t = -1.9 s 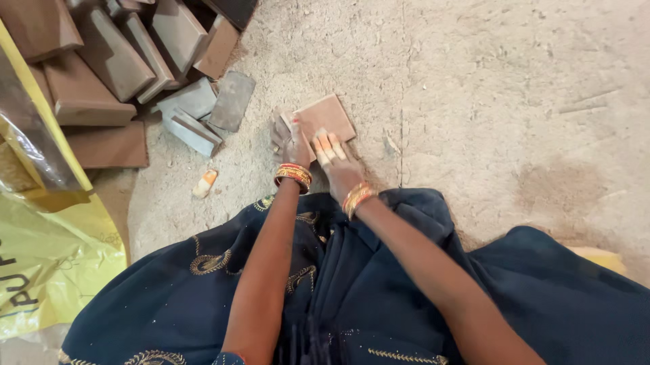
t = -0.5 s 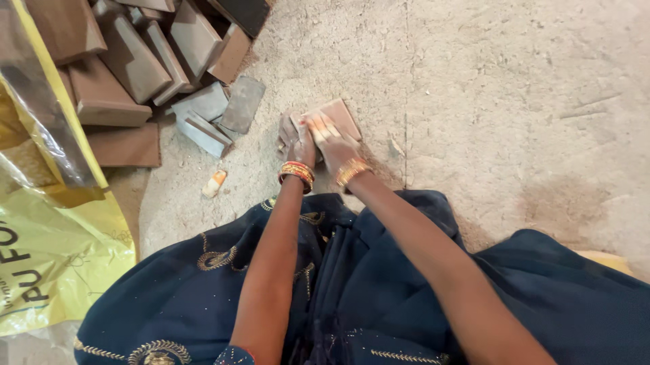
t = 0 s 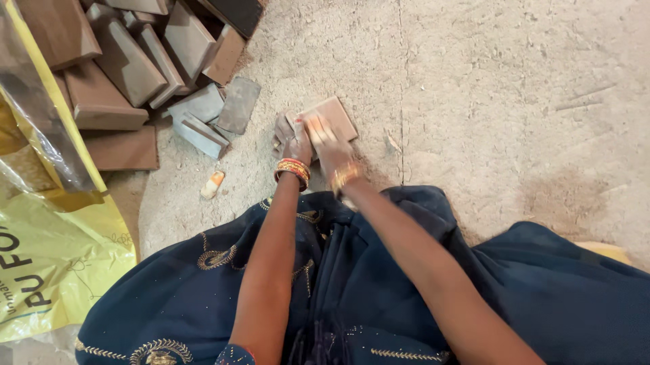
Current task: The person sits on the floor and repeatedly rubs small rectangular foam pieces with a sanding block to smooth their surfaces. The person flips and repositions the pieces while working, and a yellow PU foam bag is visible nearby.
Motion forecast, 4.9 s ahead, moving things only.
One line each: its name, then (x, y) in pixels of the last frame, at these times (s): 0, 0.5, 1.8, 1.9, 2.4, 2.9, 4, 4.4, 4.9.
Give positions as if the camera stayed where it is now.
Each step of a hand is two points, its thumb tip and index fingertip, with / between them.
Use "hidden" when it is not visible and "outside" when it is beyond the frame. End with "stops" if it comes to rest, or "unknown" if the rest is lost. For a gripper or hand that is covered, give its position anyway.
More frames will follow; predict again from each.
L-shaped pinkish-brown piece: (327, 120) (320, 130) (317, 135) (319, 135) (321, 109) (319, 110) (270, 145) (271, 144) (297, 132)
grey sanding block: hidden hidden (339, 131) (351, 122) (341, 128) (341, 133) (303, 116) (294, 122) (331, 132)
left hand: (299, 119)/(280, 110) (323, 176)/(275, 118) (325, 174)/(278, 126) (328, 176)/(280, 126) (297, 122)/(310, 139) (293, 129)/(310, 122) (230, 144)/(234, 142) (236, 140)/(242, 142) (300, 154)/(257, 125)
right hand: (320, 142)/(310, 117) (330, 174)/(334, 171) (345, 158)/(343, 147) (354, 147)/(353, 138) (317, 149)/(311, 126) (311, 140)/(305, 118) (317, 142)/(310, 133) (285, 165)/(296, 140) (331, 150)/(331, 122)

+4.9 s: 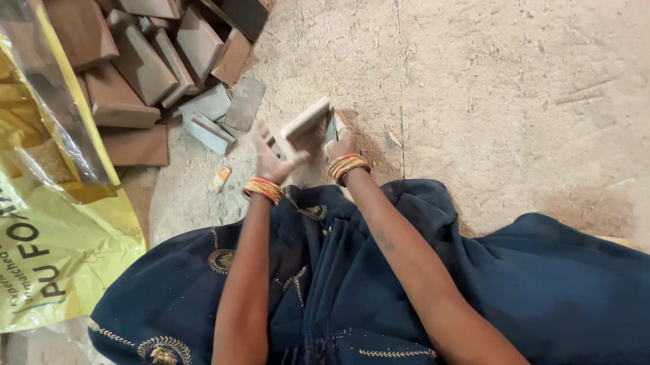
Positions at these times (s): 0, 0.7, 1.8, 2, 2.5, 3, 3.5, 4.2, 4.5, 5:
L-shaped pinkish-brown piece: (300, 127) (307, 139) (308, 126) (303, 127) (299, 131) (309, 121) (310, 123) (300, 126) (300, 129) (296, 118)
grey sanding block: (332, 128) (340, 117) (292, 118) (299, 135) (325, 127) (279, 112) (286, 121) (307, 142) (334, 128) (324, 107)
left hand: (302, 148)/(261, 121) (286, 129)/(279, 131) (265, 118)/(262, 111) (265, 121)/(262, 112) (268, 120)/(264, 118) (268, 127)/(263, 120) (268, 125)/(262, 119) (260, 115)/(266, 117) (260, 119)/(264, 121) (243, 88)/(253, 101)
right hand: (333, 145)/(333, 118) (352, 139)/(348, 123) (293, 141)/(280, 117) (303, 166)/(290, 140) (324, 152)/(322, 124) (276, 131)/(270, 110) (285, 147)/(281, 126) (313, 172)/(313, 173) (331, 155)/(332, 153) (321, 133)/(321, 116)

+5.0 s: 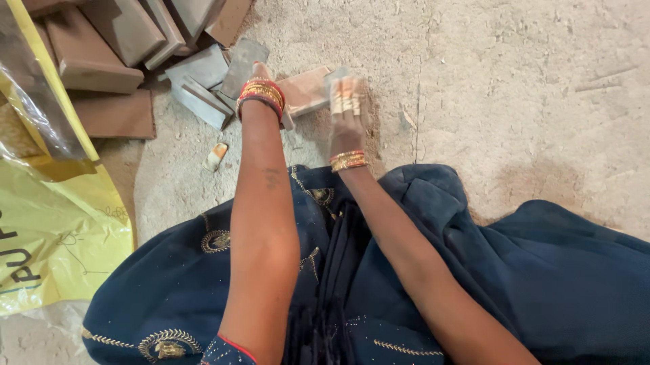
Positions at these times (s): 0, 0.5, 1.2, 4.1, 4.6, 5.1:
L-shaped pinkish-brown piece: (304, 91) (303, 93) (305, 97) outside outside hidden
grey sanding block: (338, 81) (328, 90) (333, 100) hidden hidden (453, 106)
left hand: (245, 52)/(254, 68) (249, 58)/(254, 76) (259, 73)/(269, 78) outside outside (13, 237)/(3, 218)
right hand: (333, 110)/(335, 91) (331, 121)/(330, 112) (335, 125)/(338, 123) unknown

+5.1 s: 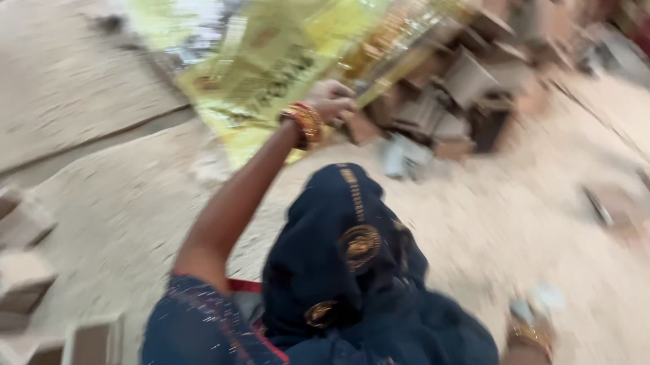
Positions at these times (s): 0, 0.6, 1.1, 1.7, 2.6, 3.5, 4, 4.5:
grey sanding block: (538, 302) (571, 336) (590, 362) (593, 357) (589, 357) (590, 359) (501, 263) (478, 221)
L-shaped brown piece with white seam: hidden outside outside outside outside (495, 227) (476, 211) (457, 202)
left hand: (352, 103)/(353, 97) (498, 175)/(495, 162) (597, 249)/(595, 237) outside outside (483, 236)/(498, 213) (467, 202)/(469, 179) (464, 192)/(437, 187)
right hand: (501, 299)/(509, 292) (580, 332)/(565, 334) (598, 362)/outside (599, 357)/outside (594, 357)/outside (595, 355)/outside (496, 263)/(510, 263) (466, 240)/(472, 227)

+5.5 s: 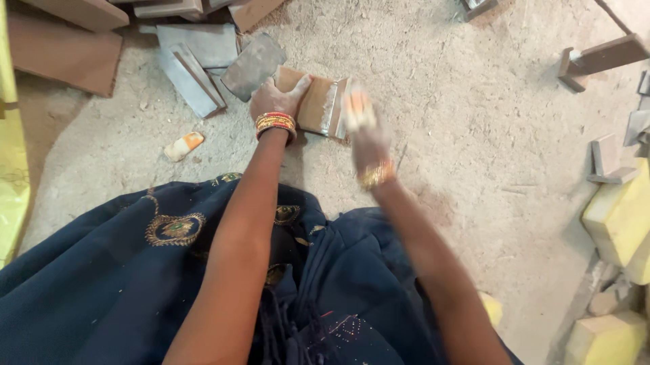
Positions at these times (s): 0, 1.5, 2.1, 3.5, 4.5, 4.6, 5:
grey sanding block: (353, 96) (358, 94) (378, 83) (402, 199) (400, 170) (396, 159) (383, 111)
L-shaped brown piece with white seam: (316, 103) (318, 101) (313, 101) (319, 108) (349, 104) (361, 111) (368, 91)
left hand: (313, 79)/(278, 90) (312, 77)/(279, 88) (311, 76)/(280, 87) (334, 213)/(329, 202) (335, 109)/(326, 85) (357, 102)/(349, 78) (385, 85)/(367, 89)
right hand: (355, 127)/(350, 107) (362, 123)/(360, 107) (347, 100)/(346, 80) (419, 183)/(412, 177) (392, 183)/(402, 154) (389, 172)/(397, 156) (359, 127)/(372, 103)

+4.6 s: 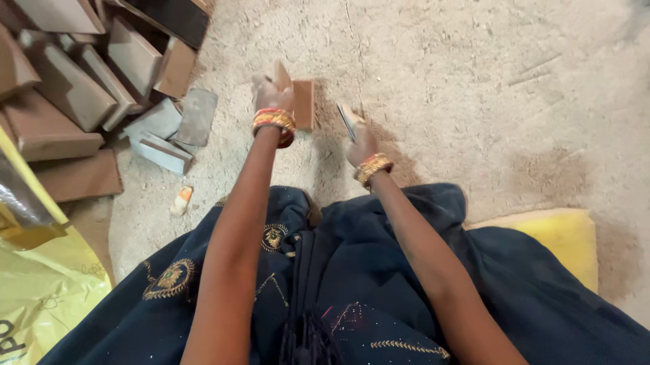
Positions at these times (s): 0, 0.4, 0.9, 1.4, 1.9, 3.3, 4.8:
grey sanding block: (346, 122) (315, 88) (312, 81) hidden hidden hidden hidden
L-shaped brown piece with white seam: (295, 99) (284, 80) (284, 81) (285, 81) (287, 82) (291, 96) (295, 82)
left hand: (281, 94)/(266, 80) (290, 67)/(286, 79) (292, 66)/(288, 78) (295, 69)/(287, 81) (294, 67)/(285, 77) (285, 88)/(278, 82) (288, 59)/(280, 70)
right hand: (348, 136)/(346, 118) (304, 113)/(301, 88) (309, 110)/(299, 82) (309, 113)/(298, 85) (310, 119)/(301, 92) (319, 143)/(317, 132) (321, 134)/(309, 110)

